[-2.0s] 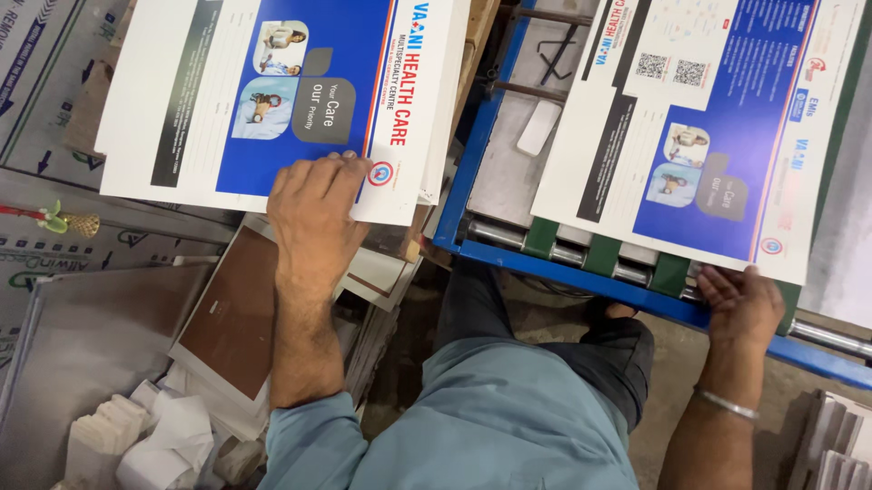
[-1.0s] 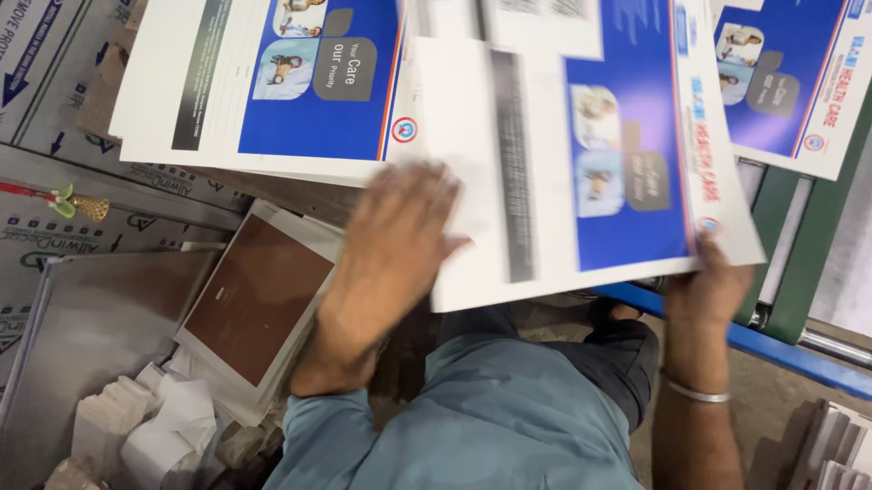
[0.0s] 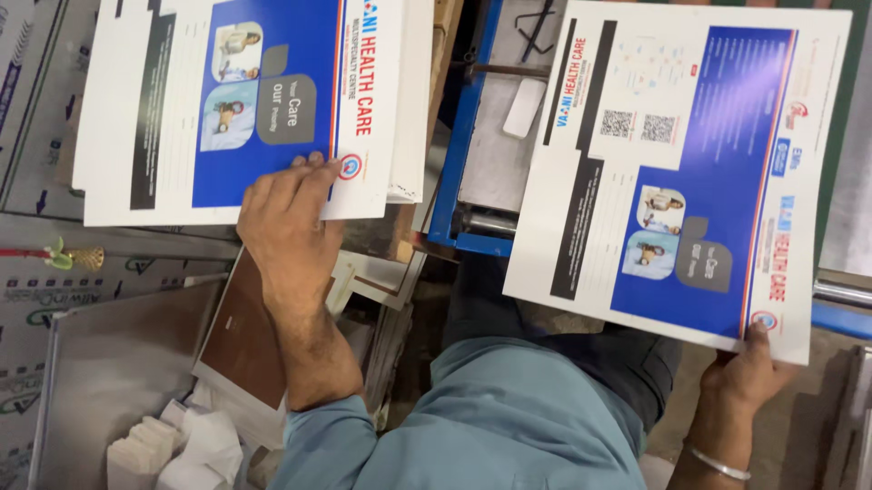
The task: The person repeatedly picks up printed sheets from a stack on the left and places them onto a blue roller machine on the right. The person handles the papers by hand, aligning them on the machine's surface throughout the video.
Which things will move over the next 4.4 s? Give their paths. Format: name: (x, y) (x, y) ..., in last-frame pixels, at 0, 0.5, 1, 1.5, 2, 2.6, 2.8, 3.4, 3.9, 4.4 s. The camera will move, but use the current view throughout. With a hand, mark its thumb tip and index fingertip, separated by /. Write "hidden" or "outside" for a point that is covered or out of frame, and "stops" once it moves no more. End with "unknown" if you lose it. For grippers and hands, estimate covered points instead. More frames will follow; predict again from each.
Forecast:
printed health care sheet: (679, 170) (703, 119) (743, 65) (743, 65) (743, 65) hidden hidden hidden hidden hidden
printed health care sheet: (248, 75) (251, 81) (248, 76) (264, 82) (568, 90) (674, 151) (671, 163) (679, 74) (630, 81) hidden
printed health care sheet: hidden hidden hidden hidden (245, 88) (238, 85) (242, 91) (233, 88) (324, 145) (616, 104)
left hand: (339, 193)/(334, 162) (338, 187)/(333, 165) (347, 199)/(342, 173) (350, 187)/(360, 141) (446, 239)/(422, 182) (342, 188)/(319, 153) (340, 176)/(321, 154) (350, 186)/(325, 148) (508, 220)/(491, 166) (392, 174)/(343, 104)
right hand: (759, 319)/(778, 300) (778, 231)/(794, 224) (774, 218)/(774, 215) (591, 217)/(573, 188) (729, 186)/(749, 157) (767, 283)/(790, 265) (756, 303)/(772, 285) (752, 216)/(748, 201) (605, 247)/(586, 214) (782, 214)/(775, 190)

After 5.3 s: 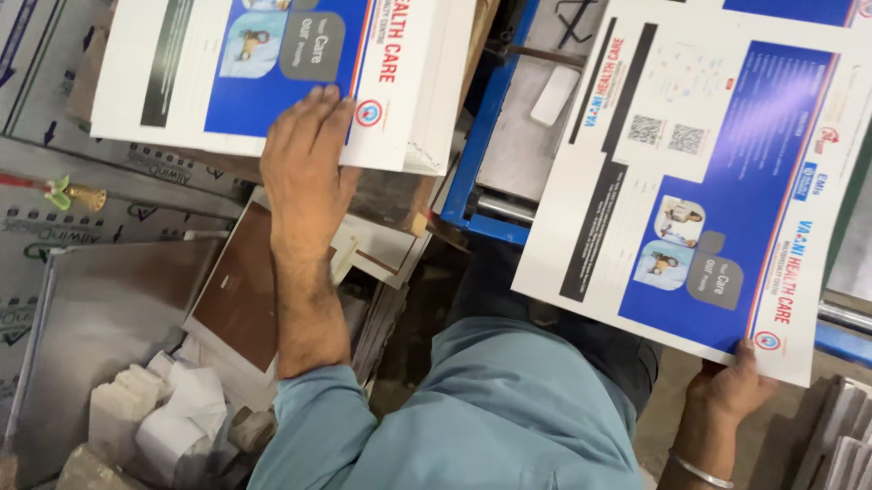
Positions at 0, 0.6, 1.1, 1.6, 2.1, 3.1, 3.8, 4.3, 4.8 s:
printed health care sheet: (702, 188) (715, 127) (741, 68) (741, 68) hidden hidden hidden hidden hidden
printed health care sheet: (266, 54) (271, 60) (263, 63) (448, 95) (723, 110) (702, 159) (729, 80) stops
printed health care sheet: hidden hidden hidden (177, 51) (262, 47) (272, 43) (260, 63) (434, 105) (655, 111)
printed health care sheet: hidden hidden hidden hidden hidden hidden hidden (167, 60) (249, 62)
left hand: (359, 152)/(347, 104) (366, 143)/(354, 122) (332, 167)/(347, 116) (573, 295)/(581, 218) (392, 154)/(372, 91) (398, 155)/(366, 119) (355, 163)/(358, 119) (551, 280)/(560, 210) (390, 154)/(351, 92)
right hand: (745, 340)/(765, 323) (768, 263)/(782, 249) (735, 262)/(720, 252) (615, 221)/(613, 182) (813, 250)/(838, 235) (779, 301)/(797, 298) (727, 276)/(713, 265) (596, 232)/(590, 195) (782, 246)/(804, 227)

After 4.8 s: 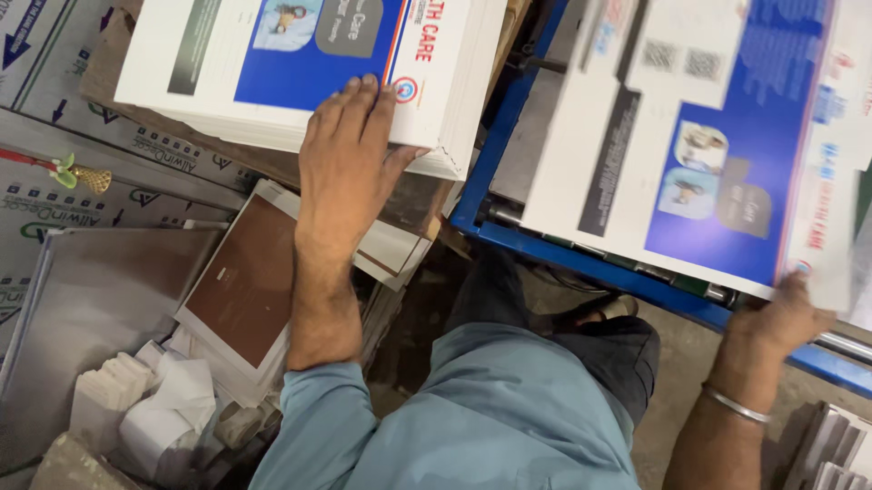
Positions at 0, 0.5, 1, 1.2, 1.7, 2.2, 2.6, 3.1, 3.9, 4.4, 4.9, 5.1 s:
printed health care sheet: (702, 116) (722, 168) (753, 170) (745, 149) (805, 79) (805, 79) (805, 79) (805, 79) hidden hidden hidden hidden
printed health care sheet: (293, 48) (306, 46) (306, 37) (308, 40) (305, 46) (498, 75) (659, 101) (738, 161) (734, 161) (759, 88) stops
printed health care sheet: hidden hidden hidden hidden hidden (223, 33) (223, 33) (305, 47) (304, 42) (299, 47) (395, 54) (494, 87)
left hand: (419, 148)/(387, 84) (400, 143)/(395, 115) (391, 136)/(391, 112) (393, 134)/(393, 110) (391, 162)/(392, 114) (575, 254)/(590, 193) (448, 166)/(422, 94) (404, 146)/(409, 112) (394, 142)/(400, 112) (405, 144)/(400, 110) (469, 188)/(484, 141) (600, 303)/(617, 231)
right hand: (799, 265)/(822, 247) (790, 334)/(807, 320) (782, 340)/(802, 323) (802, 296)/(815, 283) (762, 283)/(749, 272) (635, 240)/(623, 208) (769, 247)/(790, 224) (811, 320)/(826, 308) (799, 300)/(812, 291) (777, 286)/(763, 275) (661, 254)/(644, 226) (624, 239)/(617, 207)

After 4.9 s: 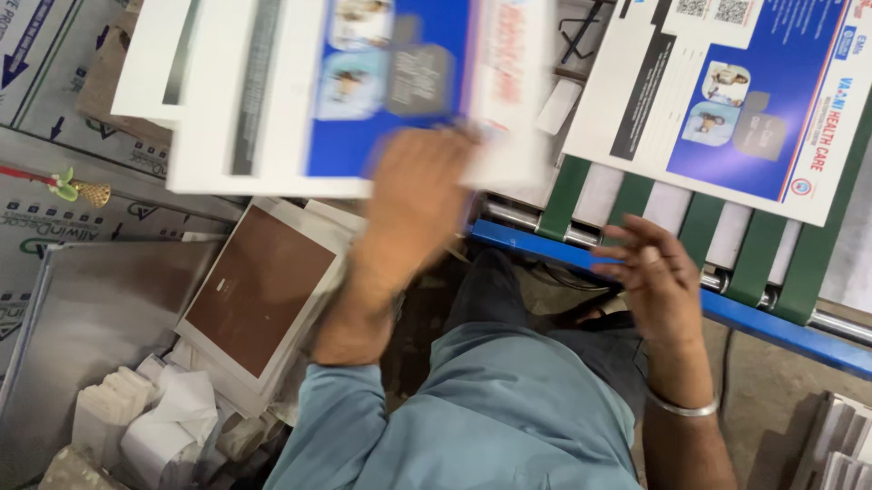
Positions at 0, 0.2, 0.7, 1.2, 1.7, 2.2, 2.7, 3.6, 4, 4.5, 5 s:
printed health care sheet: (368, 61) (465, 90) (704, 119) (704, 173) (700, 169) (707, 106) (744, 31) (744, 31) (744, 31) (744, 31) hidden
printed health care sheet: hidden (200, 50) (200, 50) (281, 42) (285, 48) (276, 60) (354, 64) (717, 153) (689, 212) (702, 162) (703, 110)
printed health care sheet: hidden hidden hidden hidden hidden hidden (152, 53) (271, 49) (287, 29) (290, 24) (281, 41)
left hand: (454, 190)/(465, 143) (587, 298)/(600, 227) (410, 148)/(378, 87) (386, 139)/(377, 109) (386, 147)/(372, 128) (385, 157)/(374, 129) (438, 187)/(444, 137) (388, 152)/(373, 105) (384, 145)/(377, 113) (375, 145)/(369, 124) (373, 144)/(363, 132)
right hand: (647, 248)/(630, 220) (610, 235)/(602, 203) (795, 269)/(815, 248) (769, 328)/(791, 309) (778, 320)/(794, 308) (737, 271)/(723, 260) (655, 254)/(637, 228) (794, 304)/(816, 285) (750, 364)/(770, 350) (774, 299)/(796, 286) (729, 261)/(728, 251)

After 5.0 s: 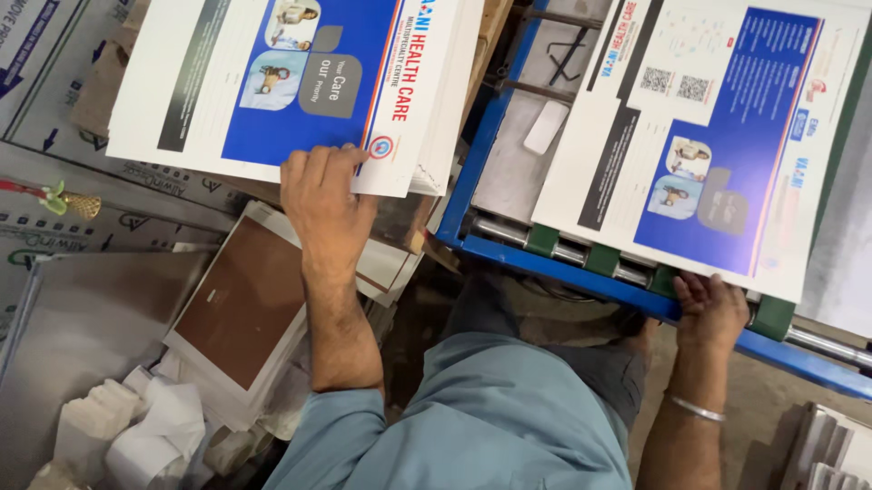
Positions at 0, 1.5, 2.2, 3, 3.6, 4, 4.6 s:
printed health care sheet: (283, 65) (704, 138) (695, 177) (722, 87) stops
printed health care sheet: hidden (301, 22) (289, 48) (288, 7) (325, 35) (391, 11) (843, 144)
left hand: (373, 165)/(364, 154) (391, 177)/(380, 129) (376, 161)/(369, 138) (373, 168)/(362, 151) (376, 183)/(365, 145) (430, 185)/(447, 141) (426, 179)/(404, 116)
right hand: (725, 277)/(724, 266) (788, 271)/(813, 258) (753, 323)/(775, 311) (712, 296)/(702, 285) (660, 299)/(649, 287) (584, 262)/(570, 235) (743, 267)/(764, 265)

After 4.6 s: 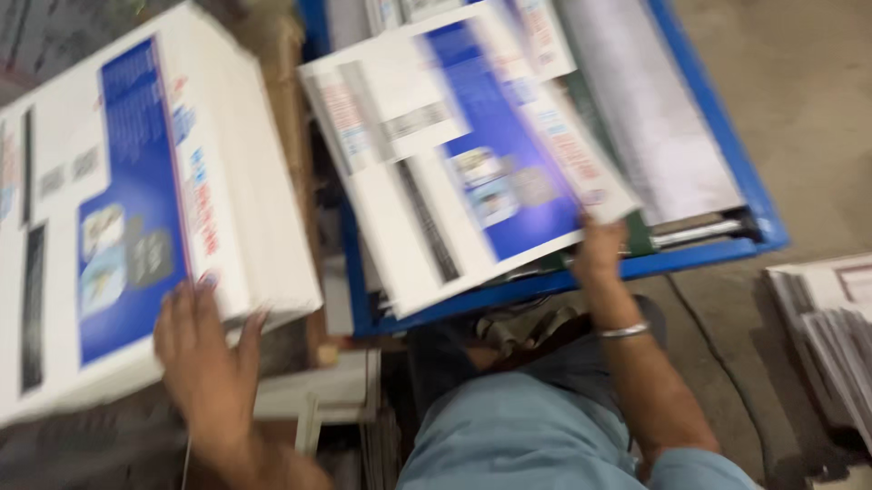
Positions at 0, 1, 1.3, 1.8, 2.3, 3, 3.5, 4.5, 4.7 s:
printed health care sheet: (456, 152) (358, 183) (294, 208) (294, 208) (294, 208) (294, 208) hidden hidden hidden
printed health care sheet: (102, 218) (33, 336) (34, 374) (117, 329) (434, 133) (498, 198) (476, 151) (403, 113) (403, 113)
printed health care sheet: hidden hidden hidden outside (94, 334) (94, 293) (89, 276) (240, 233) (332, 197)
left hand: (268, 313)/(215, 280) (227, 358)/(200, 331) (236, 362)/(204, 335) (296, 328)/(270, 295) (243, 344)/(204, 315) (224, 333)/(203, 321) (237, 335)/(202, 325) (430, 348)/(390, 294) (338, 351)/(289, 311)
right hand: (583, 207)/(598, 197) (579, 191)/(576, 183) (572, 227)/(559, 225) (442, 291)/(414, 270) (576, 200)/(582, 173) (626, 273)/(635, 251) (594, 210)/(596, 201) (429, 278)/(421, 256) (506, 221)/(508, 189)

